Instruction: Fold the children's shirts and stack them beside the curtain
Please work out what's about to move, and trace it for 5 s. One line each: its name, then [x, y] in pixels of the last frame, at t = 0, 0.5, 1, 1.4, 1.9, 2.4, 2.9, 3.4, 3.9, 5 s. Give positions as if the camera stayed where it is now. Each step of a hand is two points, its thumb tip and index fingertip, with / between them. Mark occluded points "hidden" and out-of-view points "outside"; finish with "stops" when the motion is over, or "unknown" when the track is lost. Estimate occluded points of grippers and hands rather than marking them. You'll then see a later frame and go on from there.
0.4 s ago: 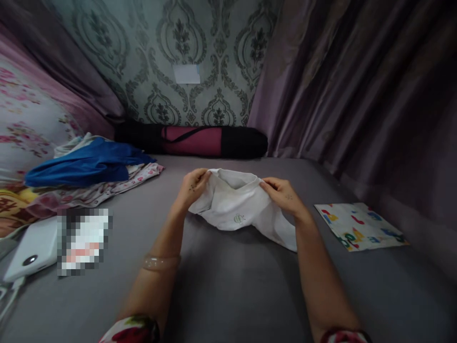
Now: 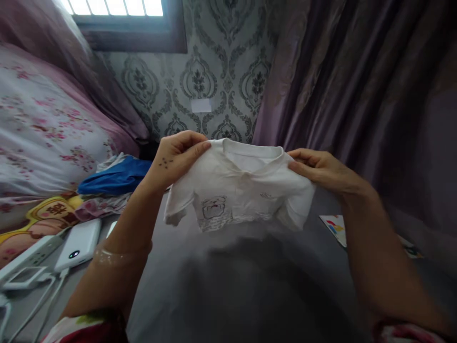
white children's shirt with bear print: [241, 189] [250, 184] [249, 186] [245, 186] [243, 195] [237, 256] [235, 241] [232, 226] [233, 225] [238, 222]
left hand: [210, 151]/[212, 152] [221, 155]/[220, 158] [223, 155]/[221, 157] [219, 153]/[220, 154] [201, 164]/[202, 157] [210, 190]/[211, 194] [215, 197]/[214, 198] [215, 189]/[214, 190] [220, 187]/[218, 189] [242, 194]/[246, 194]
right hand: [285, 163]/[278, 163] [284, 162]/[284, 165] [276, 159]/[276, 162] [273, 153]/[271, 157] [289, 171]/[282, 167] [263, 194]/[262, 198] [253, 201]/[254, 203] [249, 191]/[250, 191] [245, 188]/[245, 189] [275, 214]/[277, 212]

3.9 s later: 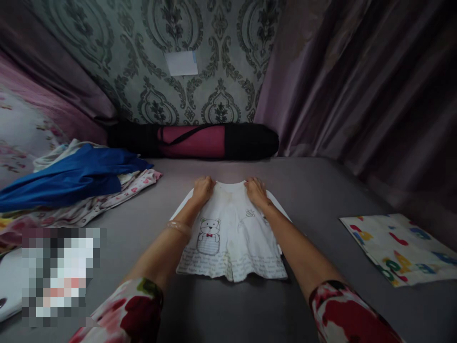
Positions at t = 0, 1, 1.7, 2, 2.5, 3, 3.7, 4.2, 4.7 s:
left hand: [215, 183]/[213, 184] [243, 191]/[247, 191] [264, 201]/[260, 190] [264, 201]/[259, 190] [263, 202]/[262, 191] [264, 198]/[262, 189] [265, 198]/[262, 189] [262, 197]/[262, 189] [267, 200]/[263, 190]
right hand: [246, 183]/[247, 183] [285, 220]/[287, 216] [318, 220]/[302, 206] [327, 221]/[318, 215] [318, 219]/[318, 220] [318, 214]/[313, 204] [326, 219]/[325, 212] [320, 214]/[319, 213] [325, 211]/[324, 207]

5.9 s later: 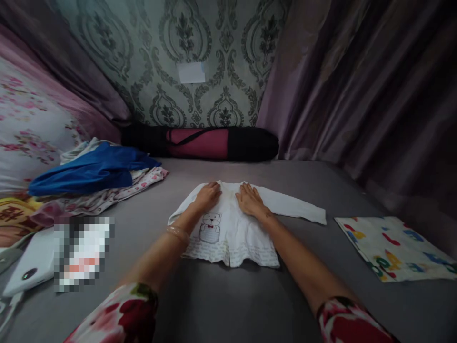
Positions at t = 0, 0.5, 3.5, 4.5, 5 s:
left hand: [220, 191]/[219, 188] [197, 181]/[200, 179] [149, 194]/[145, 200] [195, 198]/[198, 191] [168, 196]/[169, 190]
right hand: [238, 194]/[242, 186] [238, 192]/[242, 183] [200, 194]/[204, 184] stops

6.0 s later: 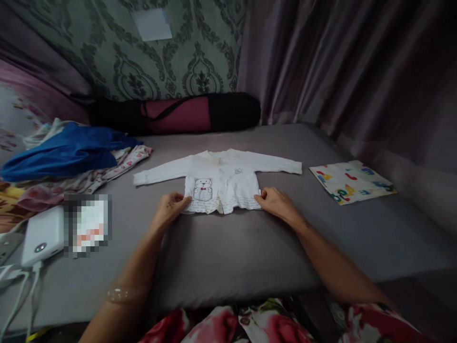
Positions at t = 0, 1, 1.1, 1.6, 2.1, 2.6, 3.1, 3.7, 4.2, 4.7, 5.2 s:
left hand: [192, 197]/[186, 202] [184, 203]/[183, 197] [183, 198]/[179, 194] [209, 187]/[207, 176] [208, 188]/[205, 177] [212, 216]/[220, 200] [219, 197]/[218, 204] [203, 200]/[211, 196] [215, 201]/[220, 192] [225, 209]/[225, 195] [227, 212]/[226, 196]
right hand: [257, 195]/[262, 201] [263, 198]/[261, 195] [265, 191]/[265, 196] [228, 188]/[226, 177] [231, 187]/[228, 176] [230, 203]/[226, 204] [229, 181]/[231, 190] [218, 207]/[211, 197] [230, 189]/[225, 177] [226, 179]/[227, 170] [223, 158]/[230, 151]

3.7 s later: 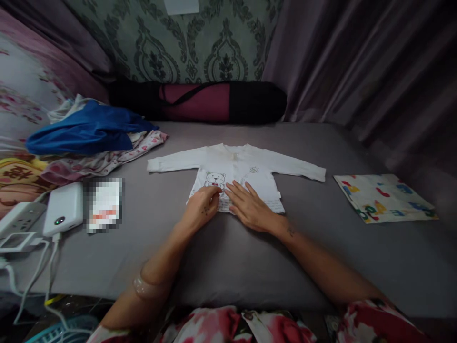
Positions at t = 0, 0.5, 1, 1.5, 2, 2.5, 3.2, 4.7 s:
left hand: [215, 196]/[223, 193] [227, 200]/[234, 191] [237, 209]/[238, 194] [238, 212]/[238, 195] [225, 196]/[223, 185] [226, 201]/[218, 185] [186, 177]/[193, 178] [202, 186]/[194, 177]
right hand: [230, 207]/[223, 194] [244, 189]/[240, 175] [240, 177]/[241, 167] [238, 153]/[246, 147] [228, 156]/[230, 147] [210, 153]/[215, 145] [208, 167]/[211, 157] [250, 190]/[252, 177]

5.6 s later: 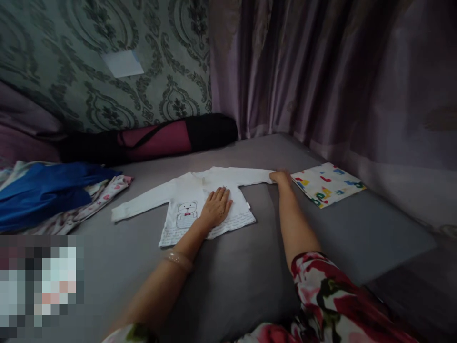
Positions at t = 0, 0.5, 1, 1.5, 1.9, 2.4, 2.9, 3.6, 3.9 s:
left hand: [231, 203]/[229, 192] [226, 183]/[229, 182] [239, 183]/[232, 171] [242, 186]/[234, 168] [240, 183]/[232, 167] [198, 170]/[205, 175] [206, 177]/[205, 173] [199, 178]/[196, 172] [197, 179]/[194, 173]

